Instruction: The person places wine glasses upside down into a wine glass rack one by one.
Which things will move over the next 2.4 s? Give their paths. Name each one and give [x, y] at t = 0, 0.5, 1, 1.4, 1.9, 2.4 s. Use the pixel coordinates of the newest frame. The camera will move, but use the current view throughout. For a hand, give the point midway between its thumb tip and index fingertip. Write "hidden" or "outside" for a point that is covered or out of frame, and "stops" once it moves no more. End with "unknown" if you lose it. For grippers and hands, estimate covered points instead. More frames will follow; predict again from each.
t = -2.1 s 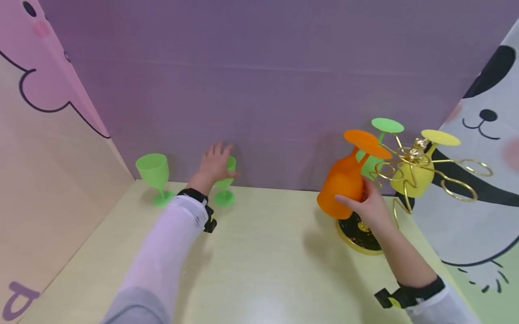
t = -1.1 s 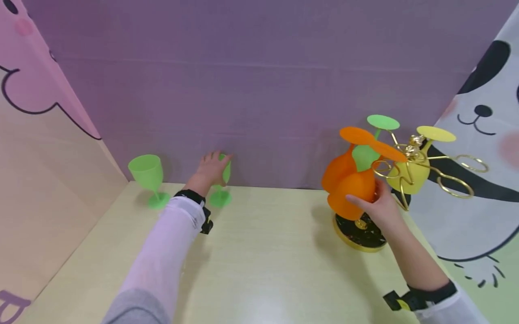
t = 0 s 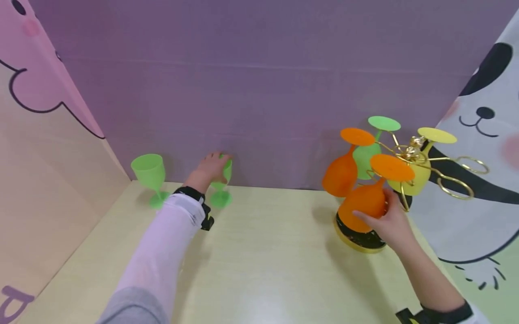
right hand: [369, 197] [368, 200] [367, 202] [371, 201] [394, 198] [430, 170]

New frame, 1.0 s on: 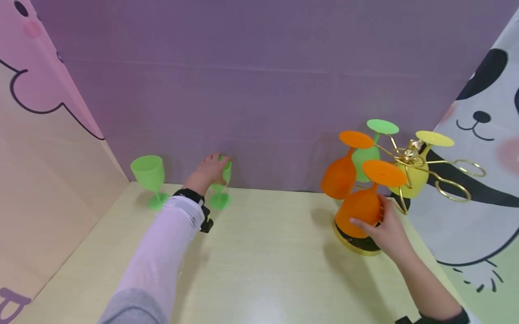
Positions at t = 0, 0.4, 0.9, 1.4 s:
right hand: [366, 204] [369, 203] [393, 200] [428, 173]

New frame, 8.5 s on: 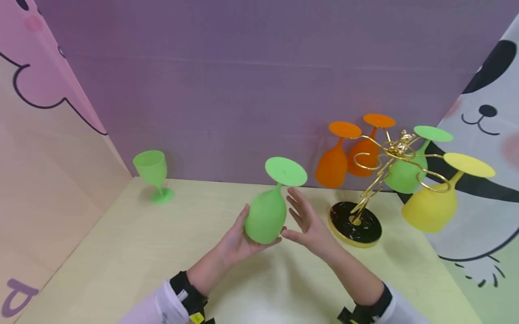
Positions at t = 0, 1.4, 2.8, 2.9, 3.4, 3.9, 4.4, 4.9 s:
green plastic wine glass: [268, 211] [274, 226] [285, 202] [289, 198] [309, 184] [327, 176] [338, 177] [341, 179]
left hand: [259, 204] [267, 217] [212, 177] [202, 168] [158, 135] [156, 129] [164, 146] [169, 163]
right hand: [287, 209] [276, 225] [289, 201] [293, 198] [313, 184] [332, 175] [342, 175] [346, 175]

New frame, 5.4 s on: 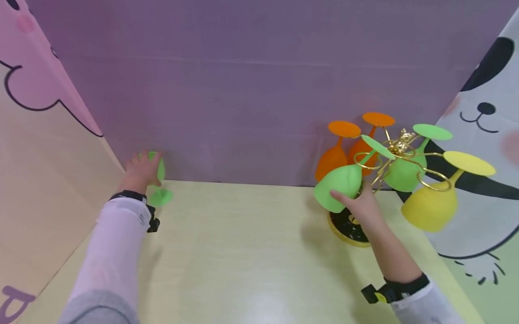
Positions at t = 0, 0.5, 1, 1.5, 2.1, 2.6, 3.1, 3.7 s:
green plastic wine glass: [341, 184] [341, 188] [341, 194] [342, 198] stops
right hand: [347, 181] [347, 186] [345, 190] [347, 194] [351, 196] [359, 194] [382, 193] [413, 160]

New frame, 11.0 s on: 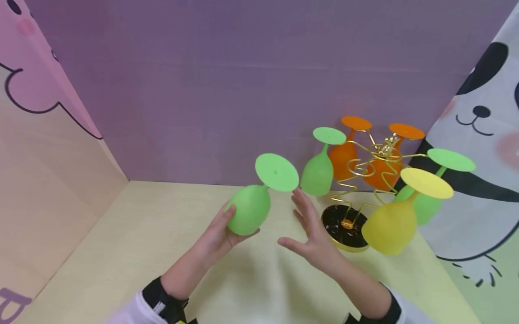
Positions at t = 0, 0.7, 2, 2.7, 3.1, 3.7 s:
green plastic wine glass: [251, 205] [271, 230] [273, 229] [288, 207] [308, 192] [327, 187]
left hand: [242, 198] [262, 221] [264, 221] [248, 207] [223, 195] [195, 194]
right hand: [289, 213] [276, 228] [276, 228] [294, 207] [314, 191] [335, 188]

